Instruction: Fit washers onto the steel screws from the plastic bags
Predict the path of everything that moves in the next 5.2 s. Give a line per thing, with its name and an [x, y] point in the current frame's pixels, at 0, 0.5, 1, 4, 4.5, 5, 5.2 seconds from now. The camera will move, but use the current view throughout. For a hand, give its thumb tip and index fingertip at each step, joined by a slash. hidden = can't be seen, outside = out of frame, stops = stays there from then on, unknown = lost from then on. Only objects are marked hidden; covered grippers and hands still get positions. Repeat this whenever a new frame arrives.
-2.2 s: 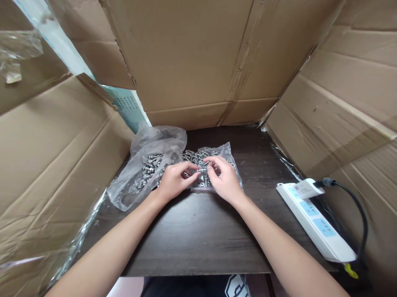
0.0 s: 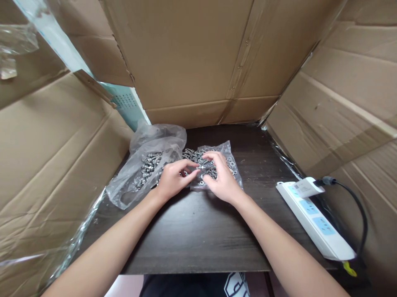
right hand: [206, 175]/[201, 161] [202, 172]/[196, 168] [199, 171]/[196, 167] [200, 169]/[203, 166] stops

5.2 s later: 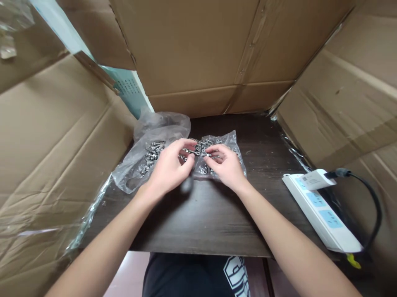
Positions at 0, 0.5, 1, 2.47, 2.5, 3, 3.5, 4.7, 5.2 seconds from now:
small steel washer: [187, 151] [204, 157] [202, 159] [203, 161] [203, 161] [201, 159] [200, 157] hidden [202, 158]
left hand: [194, 156]/[199, 146] [203, 161]/[205, 155] [201, 161]/[203, 158] stops
right hand: [204, 157]/[206, 154] [203, 158]/[205, 153] [202, 161]/[205, 155] [205, 162]/[201, 154] [205, 161]/[201, 154] [206, 157]/[201, 154] [206, 158]/[203, 146] [207, 155]/[200, 154] [207, 157]/[201, 149]

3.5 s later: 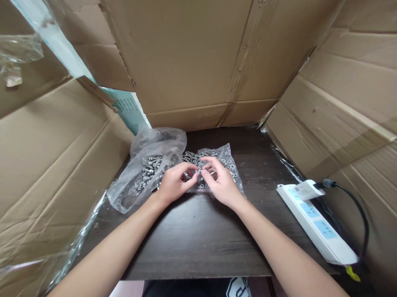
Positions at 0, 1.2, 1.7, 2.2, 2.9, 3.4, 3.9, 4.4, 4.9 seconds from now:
right hand: [203, 172]/[200, 160] [204, 169]/[197, 168] [204, 171]/[198, 164] [203, 171]/[199, 162] [203, 171]/[197, 168] [202, 175]/[197, 163] [203, 170]/[199, 165] [202, 173]/[198, 163] [203, 170]/[198, 168]

